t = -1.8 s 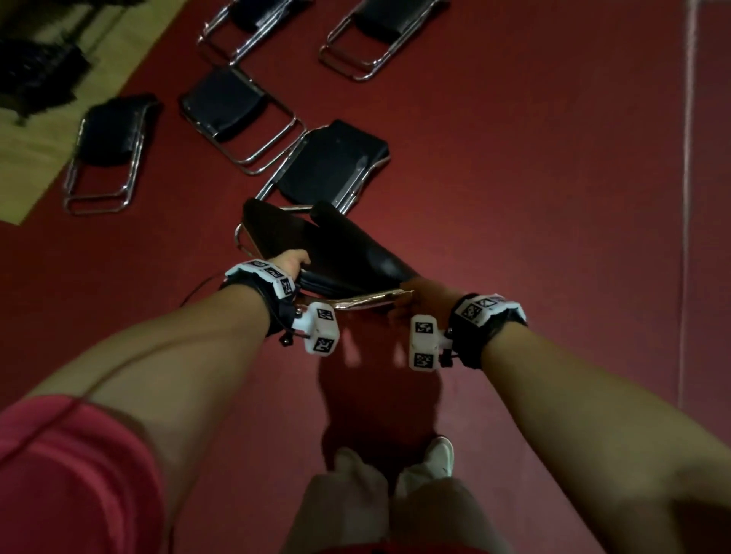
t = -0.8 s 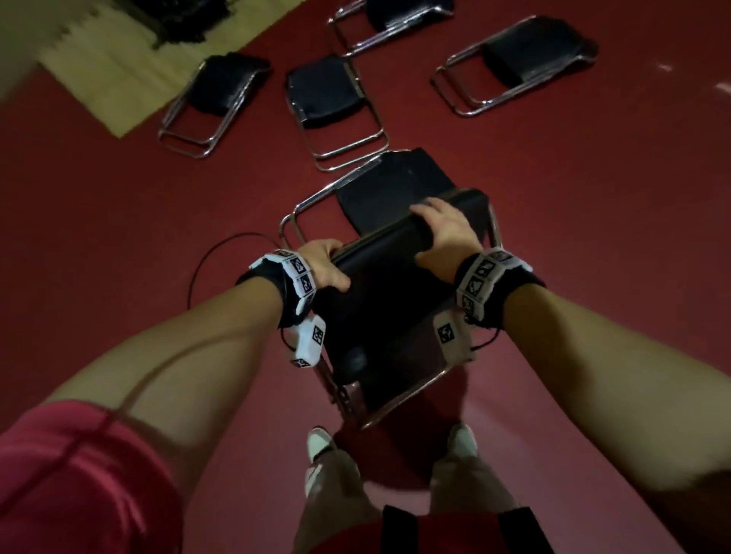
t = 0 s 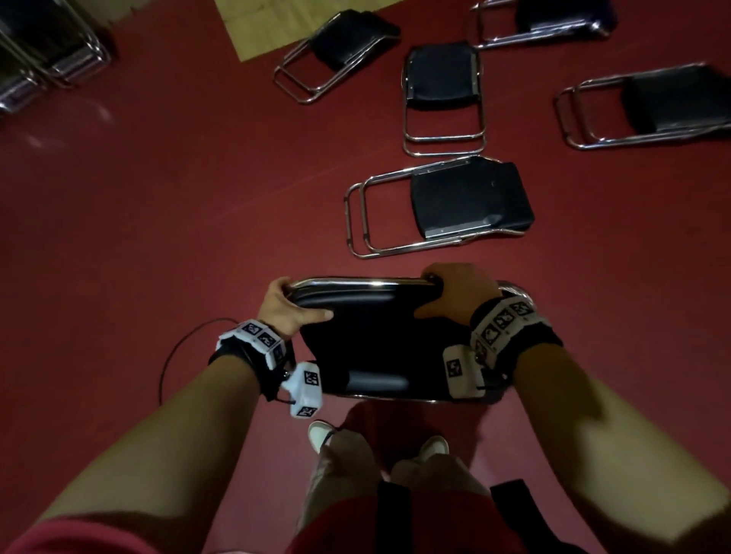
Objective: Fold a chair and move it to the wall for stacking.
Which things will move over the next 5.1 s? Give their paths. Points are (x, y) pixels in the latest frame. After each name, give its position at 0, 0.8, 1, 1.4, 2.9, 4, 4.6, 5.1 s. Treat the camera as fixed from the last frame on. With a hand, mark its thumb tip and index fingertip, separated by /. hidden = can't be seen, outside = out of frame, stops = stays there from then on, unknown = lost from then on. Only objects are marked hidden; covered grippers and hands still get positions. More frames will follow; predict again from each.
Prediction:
black folding chair with chrome frame: (394, 337) (378, 339) (342, 322) (228, 279) outside outside outside outside
left hand: (327, 314)/(294, 282) (308, 309)/(277, 294) (279, 289)/(256, 280) (167, 276)/(166, 281) outside outside outside outside
right hand: (415, 312)/(425, 280) (452, 301)/(492, 280) (406, 272)/(455, 254) (266, 217)/(304, 192) outside outside outside outside

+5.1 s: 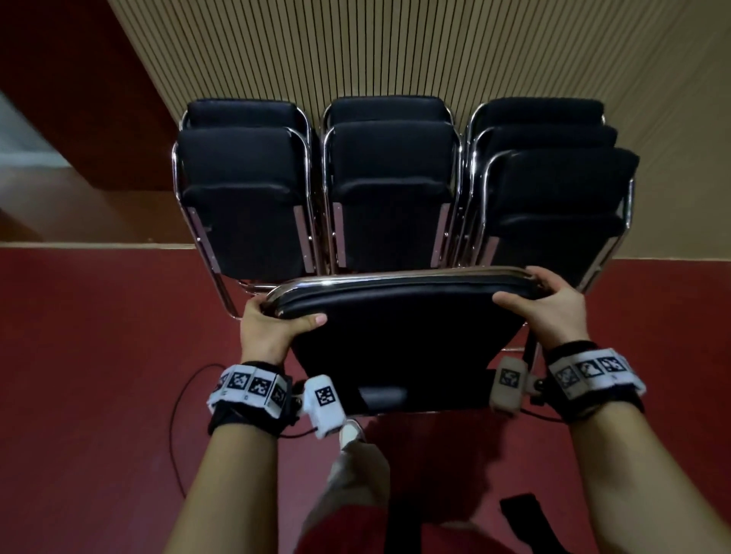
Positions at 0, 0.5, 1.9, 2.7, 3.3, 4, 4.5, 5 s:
black folding chair with chrome frame: (405, 340) (396, 259) (397, 191) (393, 192) (391, 182) (385, 191) (385, 191) hidden
left hand: (323, 317)/(279, 295) (334, 251)/(306, 236) (360, 172)/(334, 183) (354, 166)/(339, 196) (352, 181)/(359, 182) (401, 136)/(405, 139) (521, 219)/(533, 220) outside
right hand: (496, 294)/(523, 271) (462, 240)/(482, 223) (449, 161)/(466, 161) (431, 189)/(436, 197) (417, 194)/(422, 202) (468, 161)/(471, 163) (607, 340)/(616, 340) unknown

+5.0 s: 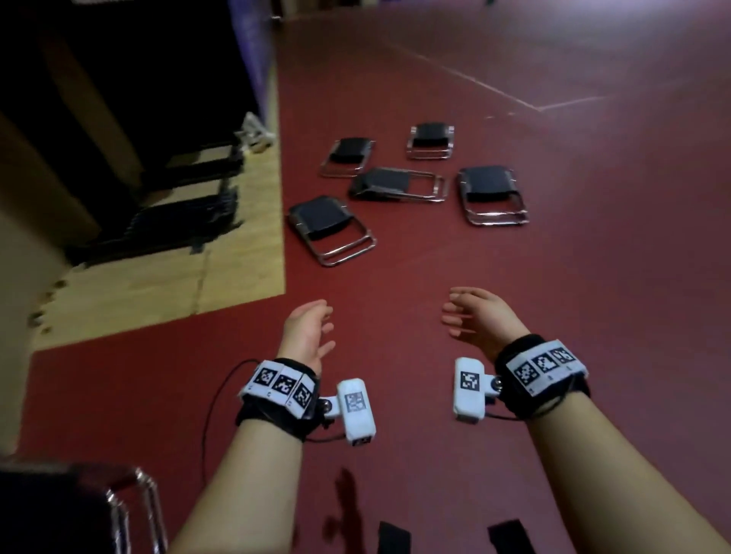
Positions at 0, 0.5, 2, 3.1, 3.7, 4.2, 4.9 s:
left hand: (329, 311)/(332, 303) (416, 259)/(421, 254) (557, 127)/(559, 122) (598, 76)/(600, 74) (573, 53)/(574, 51) (541, 56)/(543, 54) (512, 70)/(513, 68)
right hand: (452, 300)/(451, 293) (515, 277)/(516, 272) (619, 125)/(618, 124) (649, 69)/(648, 68) (612, 46)/(610, 47) (571, 46)/(568, 49) (513, 60)/(513, 59)

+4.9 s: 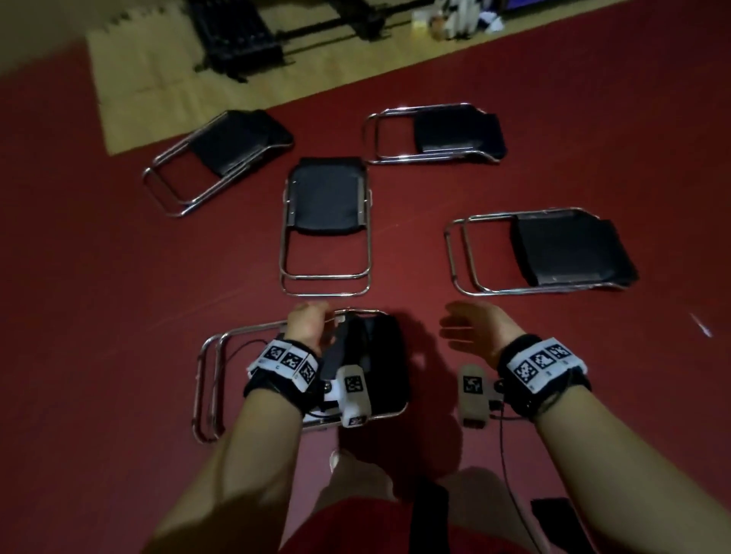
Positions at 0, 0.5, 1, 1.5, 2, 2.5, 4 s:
black folding chair with chrome frame: (320, 371) (320, 371) (320, 371) (320, 371) (320, 371) (320, 371) (302, 390)
left hand: (331, 309)/(332, 307) (344, 355)/(345, 351) (394, 419)/(394, 412) (399, 426)/(396, 422) (396, 417)/(397, 415) (402, 416)/(404, 414) (349, 467)/(348, 468)
right hand: (449, 312)/(445, 313) (421, 306)/(423, 305) (434, 362)/(432, 364) (417, 378)/(415, 381) (407, 383)/(405, 385) (423, 391)/(420, 393) (382, 391)/(383, 388)

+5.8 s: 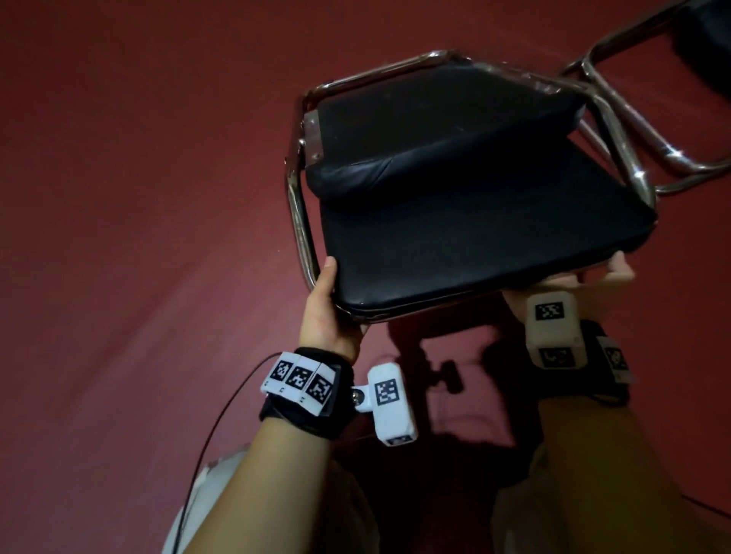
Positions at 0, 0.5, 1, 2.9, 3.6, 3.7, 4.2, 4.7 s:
black folding chair with chrome frame: (457, 183) (551, 96) hidden hidden hidden hidden outside outside
left hand: (340, 260)/(359, 258) (350, 235)/(383, 249) unknown

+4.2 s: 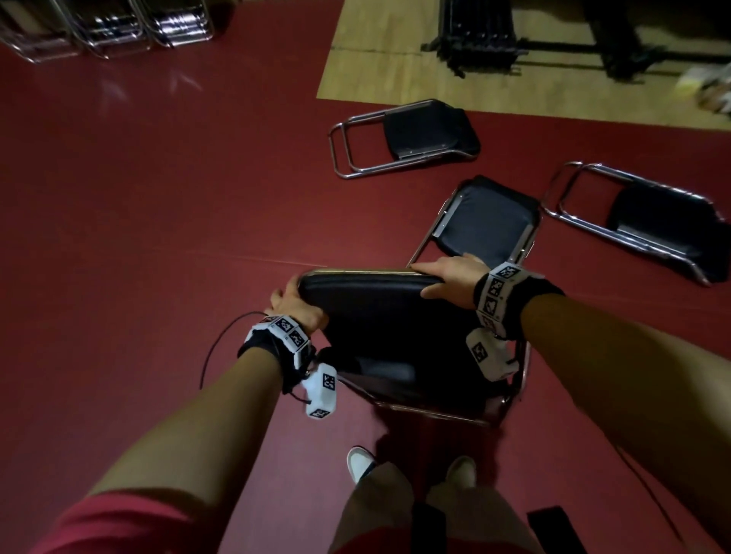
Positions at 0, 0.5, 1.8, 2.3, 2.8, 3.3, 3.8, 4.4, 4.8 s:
black folding chair with chrome frame: (409, 340) (405, 329) (386, 272) (217, 176) (86, 81) (38, 29) outside outside outside
left hand: (318, 323)/(298, 276) (325, 321)/(299, 294) (309, 281)/(292, 284) (119, 192)/(94, 183) outside outside outside outside outside
right hand: (420, 287)/(413, 261) (420, 278)/(428, 251) (422, 211)/(444, 198) (267, 122)/(290, 104) (125, 17)/(138, 3) outside outside outside outside

